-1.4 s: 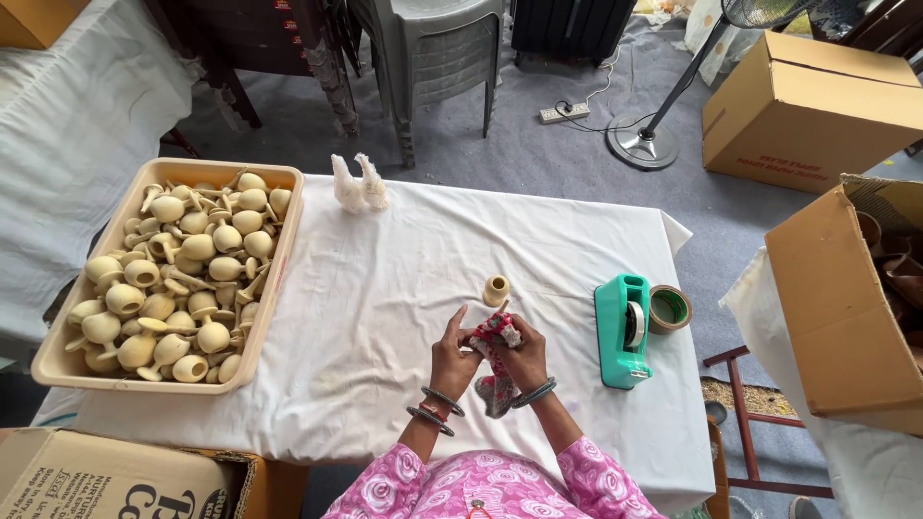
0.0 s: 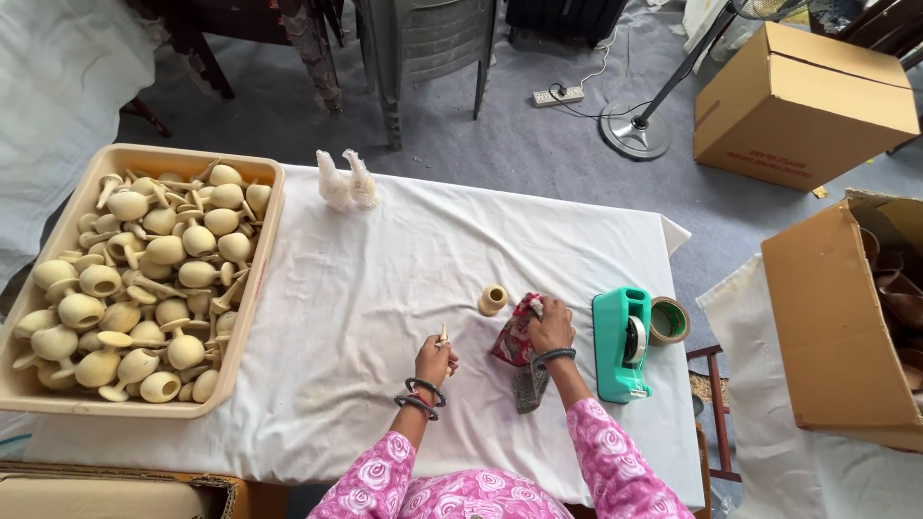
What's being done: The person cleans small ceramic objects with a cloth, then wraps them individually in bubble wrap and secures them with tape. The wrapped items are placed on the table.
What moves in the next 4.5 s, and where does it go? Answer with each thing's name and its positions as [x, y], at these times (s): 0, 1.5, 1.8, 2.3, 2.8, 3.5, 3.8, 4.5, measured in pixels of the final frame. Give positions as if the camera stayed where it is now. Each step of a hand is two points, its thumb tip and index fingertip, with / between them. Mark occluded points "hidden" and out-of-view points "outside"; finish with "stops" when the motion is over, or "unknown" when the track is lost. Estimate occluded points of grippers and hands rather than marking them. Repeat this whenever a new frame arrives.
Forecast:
red patterned cloth: [521, 347] [547, 395] stops
cream round vase body: [493, 298] [493, 298] [493, 298] [492, 300] [485, 325] [489, 330] [494, 337] [498, 341]
cream tapered stem: [443, 336] [494, 332] [544, 343] [556, 321] [526, 303] [522, 308] [525, 305] [524, 321]
left hand: [448, 342]/[448, 338] [501, 329]/[499, 324] [498, 318]/[471, 276] [512, 312]/[495, 285] [507, 343]/[484, 307] [510, 351]/[489, 311] [513, 356]/[503, 321] [516, 357]/[494, 336]
right hand: [536, 320]/[541, 299] [493, 355]/[494, 343] [532, 353]/[532, 347] [543, 328]/[544, 316] [509, 316]/[509, 303] [503, 325]/[504, 314] [508, 326]/[507, 315] [550, 279]/[534, 303]

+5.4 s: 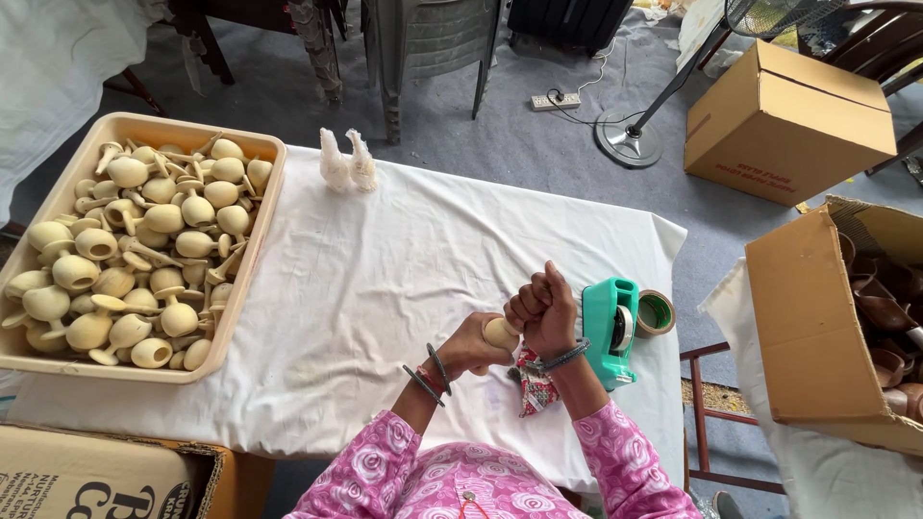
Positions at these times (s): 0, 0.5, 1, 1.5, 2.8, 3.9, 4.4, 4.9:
cream round vase body: [499, 333] [485, 319] [492, 326] [492, 324] [461, 323] [486, 296] stops
cream tapered stem: [529, 308] [504, 274] [512, 282] [519, 284] [464, 298] [499, 281] stops
left hand: [511, 362]/[512, 342] [497, 328]/[497, 325] [502, 342]/[507, 330] [511, 342]/[514, 309] [480, 340]/[461, 310] [469, 351]/[449, 313] [478, 419]/[469, 386] [479, 406]/[470, 379]
right hand: [553, 263]/[550, 300] [509, 297]/[481, 286] [508, 309]/[483, 302] [511, 312]/[485, 302] [467, 369]/[480, 335] unknown

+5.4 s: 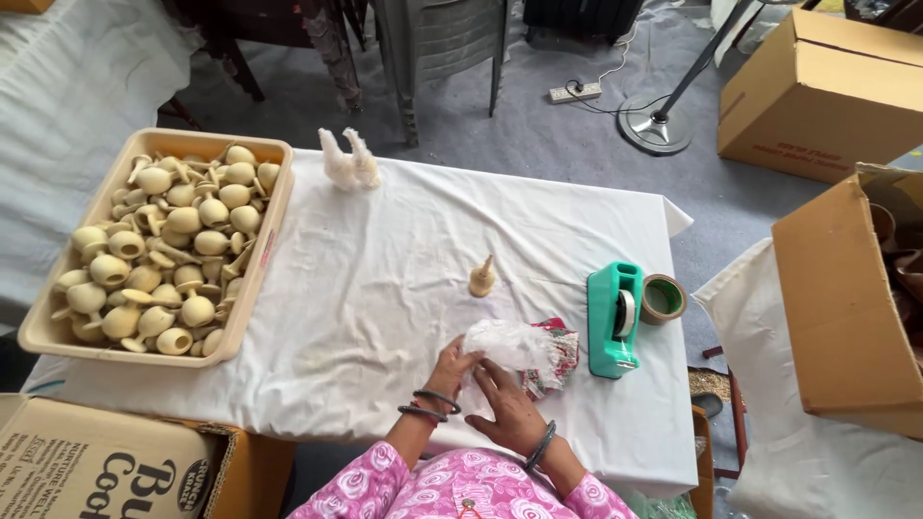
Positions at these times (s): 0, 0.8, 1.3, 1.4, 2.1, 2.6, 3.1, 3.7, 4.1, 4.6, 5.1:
clear bubble wrap sheet: [509, 347] [468, 353] [476, 356] [467, 359] [455, 295] [443, 286] [450, 280] [454, 289] [465, 307] [452, 337] [445, 334]
left hand: [479, 349]/[484, 335] [400, 329]/[405, 330] [464, 347]/[454, 340] [448, 331]/[446, 338] [406, 254]/[417, 264] [403, 261]/[413, 264] [422, 303]/[417, 287] [387, 285]/[397, 284] [377, 294]/[386, 299] [384, 312]/[390, 321] [376, 306]/[361, 309]
right hand: [477, 415]/[480, 369] [526, 311]/[521, 315] [484, 306]/[475, 301] [468, 331]/[472, 305] [507, 298]/[503, 293] [438, 316]/[462, 274] [485, 290]/[476, 293] [519, 270]/[514, 286] [551, 300]/[548, 299] [480, 331]/[477, 315] [494, 330]/[511, 304]

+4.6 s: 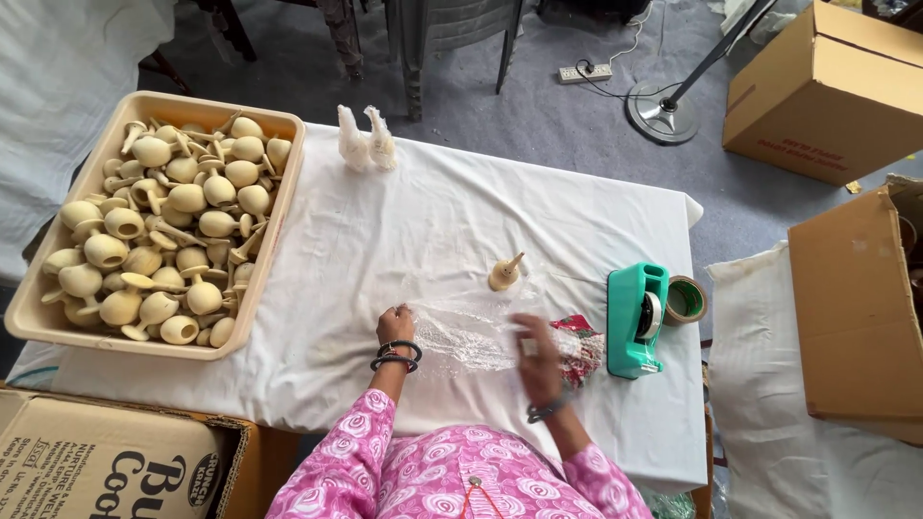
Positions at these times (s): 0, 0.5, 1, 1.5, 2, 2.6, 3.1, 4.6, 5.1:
cream round vase body: [502, 275] [502, 275] [502, 275] [506, 270] [559, 251] [546, 316] [518, 321] [494, 308] [534, 303]
cream tapered stem: [515, 261] [515, 261] [515, 261] [518, 259] [590, 237] [592, 291] [528, 289] [476, 276] [512, 282]
clear bubble wrap sheet: [470, 333] [466, 331] [469, 326] [462, 325] [471, 324] [463, 314] [456, 312] [460, 327] [478, 329]
left hand: [403, 303]/[407, 312] [396, 298]/[380, 299] [472, 354]/[483, 313] [474, 367]/[478, 296] [474, 368]/[478, 298] [474, 368]/[477, 300] [474, 369]/[479, 297] [481, 369]/[471, 301] [499, 342]/[497, 303]
right hand: [513, 335]/[512, 319] [517, 330]/[535, 304] [520, 321]/[539, 298] [505, 280]/[525, 265] [562, 251]/[567, 238] [559, 325]/[556, 306] [513, 316]/[517, 306] [485, 298]/[489, 288] [523, 302]/[527, 291]

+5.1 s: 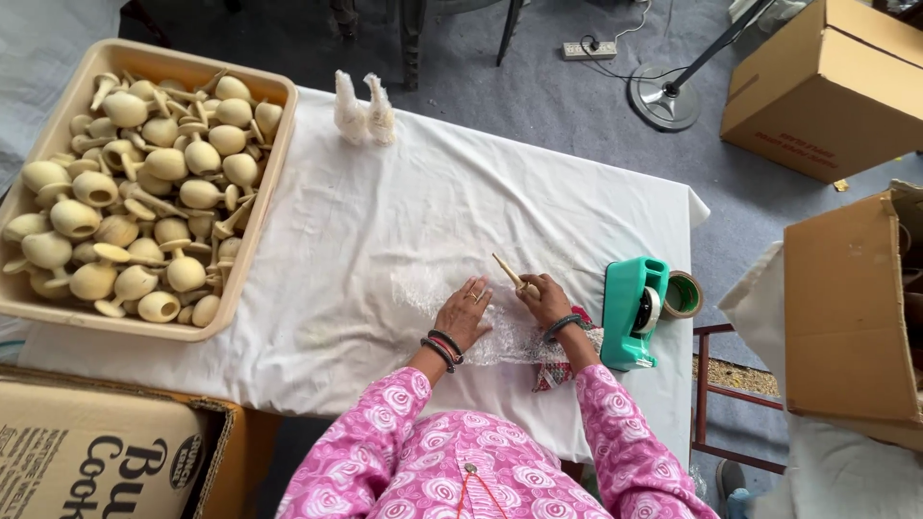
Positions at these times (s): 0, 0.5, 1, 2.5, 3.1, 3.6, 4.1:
red patterned cloth: [567, 350] [567, 350] [567, 350] [567, 350] [567, 350] [582, 338] [569, 343]
cream round vase body: [529, 294] [498, 296] stops
cream tapered stem: [508, 271] [475, 270] [457, 280] stops
clear bubble wrap sheet: [469, 316] [472, 297] [469, 300] [459, 317] [460, 314] [463, 317] [458, 308]
left hand: [489, 330]/[489, 290] [492, 354]/[486, 287] [494, 324]/[488, 285] [483, 309]/[483, 309] [497, 319]/[475, 315] [490, 318]/[479, 309] [476, 315]/[479, 312]
right hand: [517, 291]/[521, 279] [485, 292]/[485, 277] [483, 298]/[480, 281] [502, 338]/[497, 325] [498, 346]/[493, 321] [528, 336]/[548, 323] [489, 342]/[489, 310]

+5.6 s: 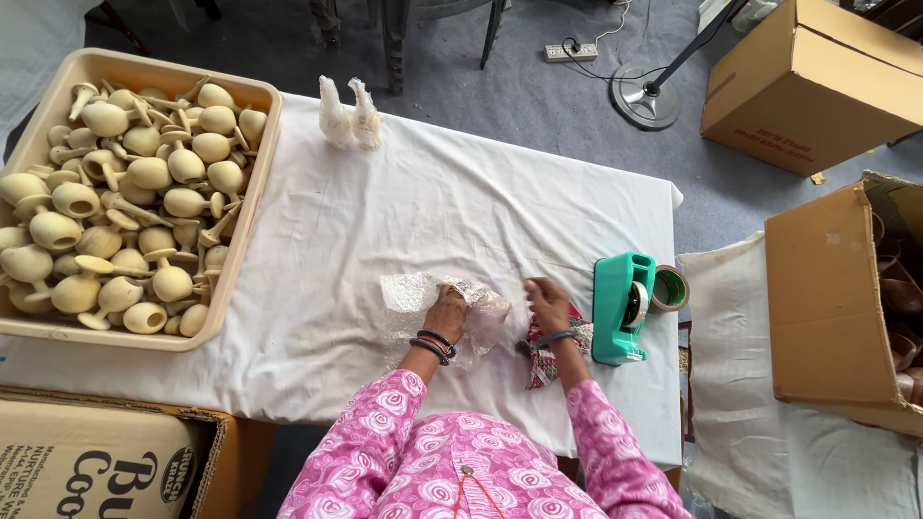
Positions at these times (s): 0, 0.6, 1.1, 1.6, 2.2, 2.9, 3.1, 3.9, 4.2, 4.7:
clear bubble wrap sheet: [450, 313] [446, 313] [441, 307] [438, 311] [430, 307] [448, 312] stops
left hand: [458, 312]/[462, 305] [458, 312]/[463, 305] [463, 304]/[466, 301] [438, 291]/[440, 270] [461, 331]/[462, 308] [428, 287]/[422, 277] [430, 296]/[427, 287] [451, 323]/[452, 298] [447, 316]/[446, 299] [435, 293]/[435, 286]
right hand: [525, 286]/[524, 282] [483, 332]/[509, 304] [475, 309]/[478, 271] [478, 311]/[463, 288] [466, 305]/[474, 278] [465, 308]/[471, 278] [464, 306]/[471, 276] [468, 306]/[457, 278] [473, 311]/[453, 296] [469, 311]/[457, 298]

